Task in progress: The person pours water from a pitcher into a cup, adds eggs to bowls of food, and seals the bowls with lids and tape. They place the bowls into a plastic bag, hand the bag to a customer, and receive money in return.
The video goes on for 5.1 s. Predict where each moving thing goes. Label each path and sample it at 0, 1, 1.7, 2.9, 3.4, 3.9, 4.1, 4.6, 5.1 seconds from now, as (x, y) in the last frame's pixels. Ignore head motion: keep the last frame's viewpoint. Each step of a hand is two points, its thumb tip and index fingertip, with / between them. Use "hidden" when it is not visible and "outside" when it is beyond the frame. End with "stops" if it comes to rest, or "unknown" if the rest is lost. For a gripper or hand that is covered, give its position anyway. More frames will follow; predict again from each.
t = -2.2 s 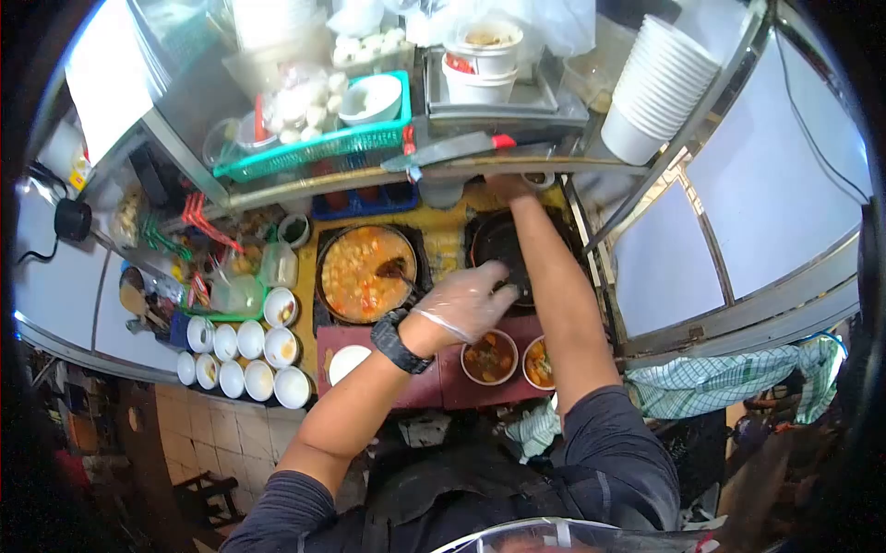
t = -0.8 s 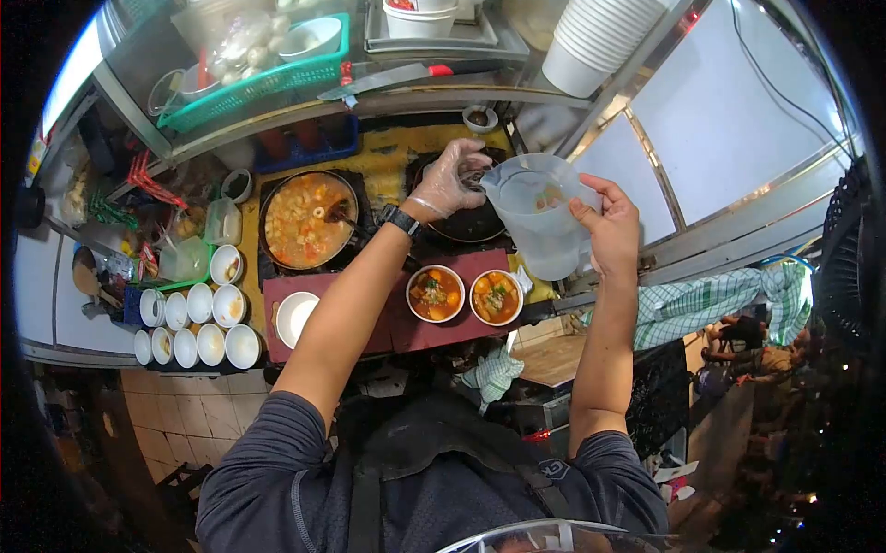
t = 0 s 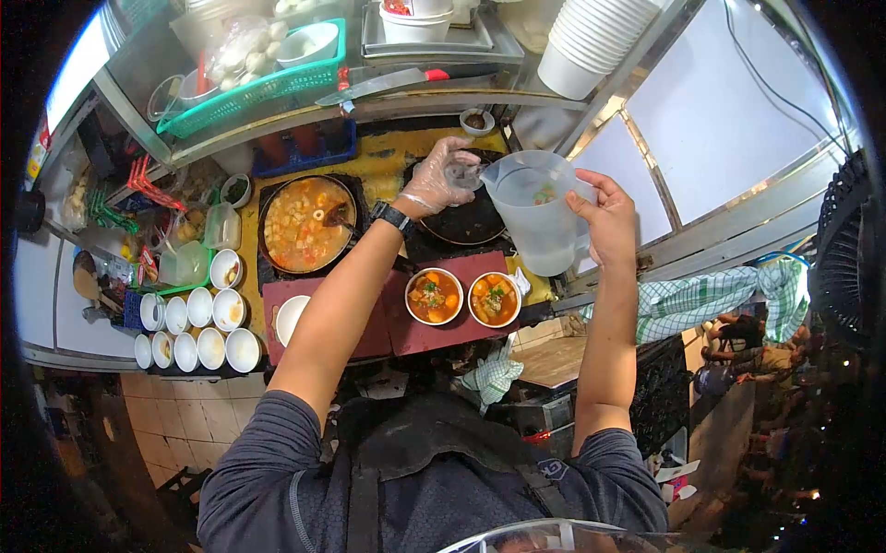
translucent plastic pitcher: (537, 212) (568, 199) (510, 261) (225, 239) (223, 238) (224, 232) (224, 238) (232, 234) (364, 182)
small clear cup: (462, 173) (461, 170) hidden (185, 383) (186, 379) (189, 379) (187, 380) (185, 379) (197, 362)
left hand: (472, 200)/(468, 144) (461, 175)/(470, 158) (453, 170)/(453, 163) (197, 398)/(180, 365) (198, 392)/(180, 361) (201, 391)/(182, 360) (201, 393)/(181, 363) (198, 391)/(179, 361) (193, 379)/(198, 367)
right hand: (565, 195)/(574, 173) (617, 204)/(628, 184) (617, 279)/(628, 234) (248, 219)/(250, 194) (244, 217)/(245, 194) (243, 207)/(245, 185) (240, 213)/(243, 192) (252, 210)/(253, 188) (410, 163)/(417, 140)

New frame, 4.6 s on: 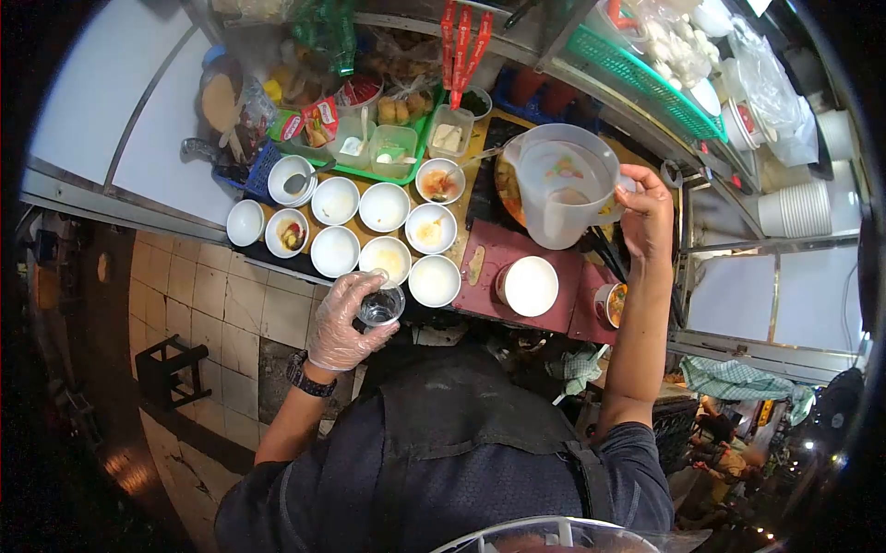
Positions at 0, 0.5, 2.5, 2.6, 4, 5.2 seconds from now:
translucent plastic pitcher: (565, 185) (660, 213) (619, 142) stops
small clear cup: (379, 304) (445, 299) hidden hidden hidden hidden
knife with red and black handle: (724, 171) (724, 171) hidden hidden (725, 167) (582, 333)
left hand: (394, 325)/(382, 279) (441, 322)/(435, 303) (772, 250)/(764, 230) (760, 253)/(752, 231) (693, 90)/(691, 90) (572, 337)/(588, 315)
right hand: (618, 190)/(620, 168) (704, 230)/(708, 214) (603, 240)/(604, 236) (602, 239)/(603, 235) (735, 189)/(743, 179) (596, 343)/(596, 340)

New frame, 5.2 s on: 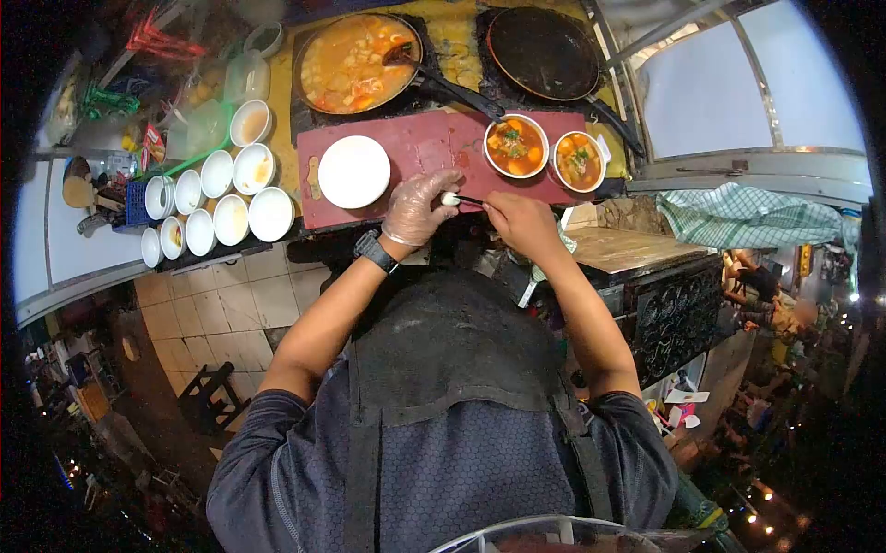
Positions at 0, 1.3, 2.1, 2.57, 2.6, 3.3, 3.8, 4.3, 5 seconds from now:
knife with red and black handle: (475, 202) (535, 237) (541, 233) (540, 230) (541, 230) (536, 230) (534, 233) (532, 236) (476, 203)
small peeled boiled egg: (448, 199) hidden (516, 142) (515, 145) (515, 145) (509, 150) stops
left hand: (456, 211)/(459, 175) (516, 161)/(526, 143) (511, 150)/(520, 144) (508, 158)/(522, 155) (507, 159)/(521, 155) unknown
right hand: (489, 208)/(492, 204) (545, 236)/(549, 237) stops

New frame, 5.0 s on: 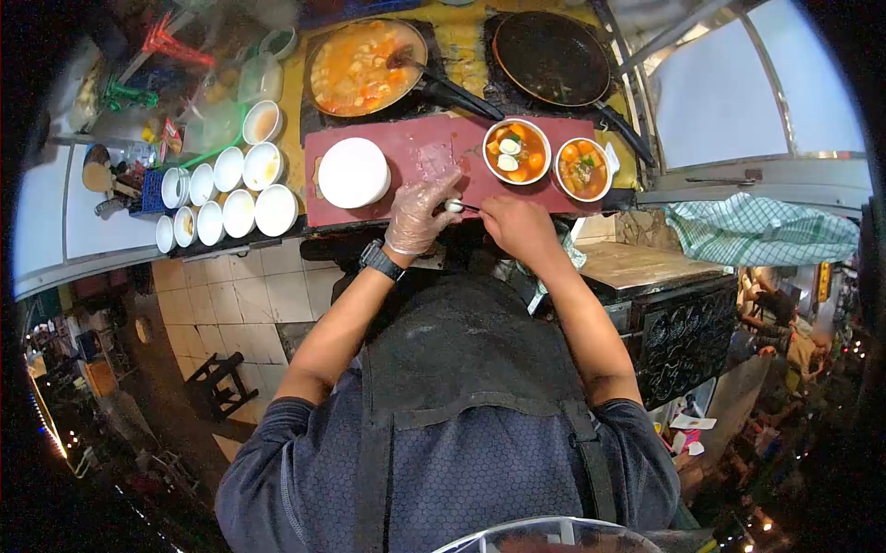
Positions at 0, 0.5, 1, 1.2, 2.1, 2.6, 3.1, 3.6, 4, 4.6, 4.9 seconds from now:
knife with red and black handle: (473, 209) (513, 230) (552, 252) (548, 265) (563, 280) (676, 271) outside hidden hidden hidden hidden
small peeled boiled egg: (453, 206) hidden hidden hidden (599, 172) hidden hidden hidden hidden hidden hidden
left hand: (462, 218)/(460, 171) (460, 209)/(467, 199) (566, 191)/(582, 175) (599, 176)/(608, 166) (597, 160)/(619, 167) (722, 235)/(721, 223) (711, 366)/(765, 280) (160, 284)/(161, 241) unknown
right hand: (485, 216)/(489, 211) (480, 215)/(479, 213) (560, 261)/(565, 264) (556, 278)/(560, 280) (569, 293)/(573, 297) (706, 253)/(696, 249) outside unknown

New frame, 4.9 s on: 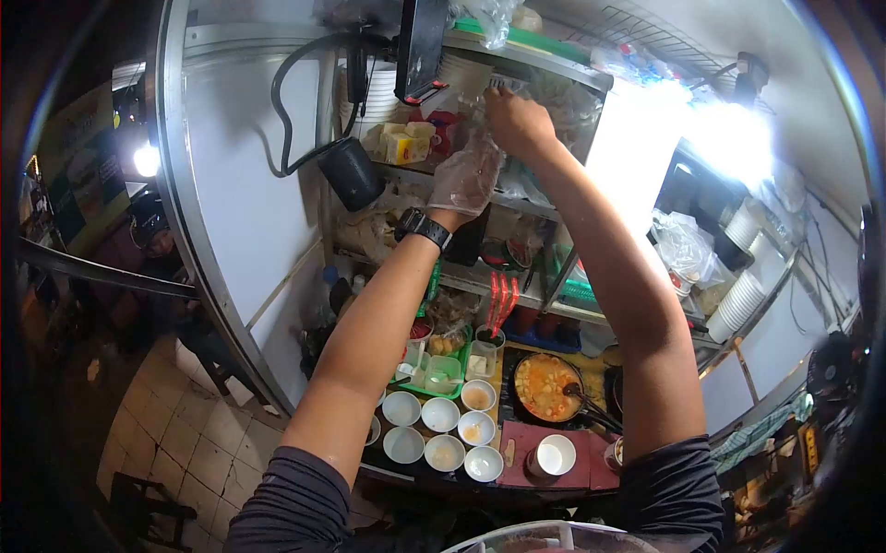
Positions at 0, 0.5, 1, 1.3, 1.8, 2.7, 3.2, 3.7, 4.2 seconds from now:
clear round plastic lid: (496, 100) (531, 403) (597, 498) (630, 501) (641, 505) (627, 504) (624, 501) (622, 500) (630, 498)
clear round plastic lid: (496, 104) (534, 402) (605, 494) (639, 497) (649, 501) (634, 500) (631, 497) (629, 496) (637, 494)
left hand: (492, 161)/(487, 132) (542, 447)/(553, 373) (603, 525)/(628, 481) (639, 523)/(658, 485) (654, 520)/(664, 482) (640, 518)/(647, 484) (638, 516)/(645, 481) (641, 513)/(638, 484) (646, 510)/(643, 482)
right hand: (501, 115)/(495, 108) (543, 414)/(542, 406) (613, 496)/(608, 491) (650, 496)/(644, 491) (655, 492)/(650, 489) (636, 493)/(629, 496) (633, 488)/(625, 495) (633, 488)/(627, 494) (638, 490)/(635, 495)

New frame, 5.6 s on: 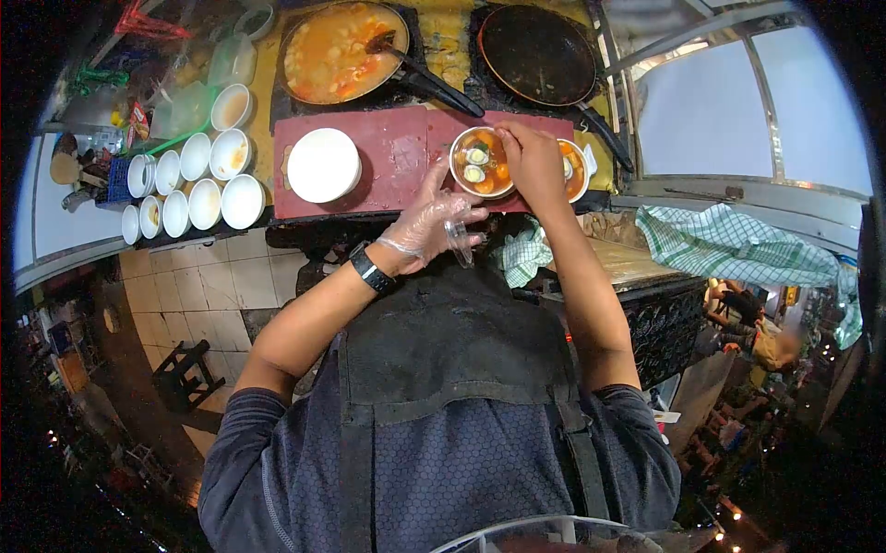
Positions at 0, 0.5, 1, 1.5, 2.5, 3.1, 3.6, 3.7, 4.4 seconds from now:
clear round plastic lid: (458, 241) (434, 259) (423, 253) (452, 214) (492, 269) (504, 250) (527, 256) (533, 269) (557, 256)
left hand: (466, 196)/(455, 160) (399, 220)/(442, 198) (387, 225)/(403, 231) (423, 186)/(425, 177) (480, 227)/(486, 195) (504, 241)/(494, 188) (529, 220)/(528, 192) (541, 232)/(534, 197) (529, 211)/(542, 196)
right hand: (503, 132)/(502, 127) (458, 164)/(468, 132) (451, 166)/(460, 133) (469, 237)/(469, 235) (512, 271)/(520, 259) (512, 259)/(532, 261) (536, 273)/(556, 273) (545, 272)/(564, 276) (533, 246)/(554, 246)

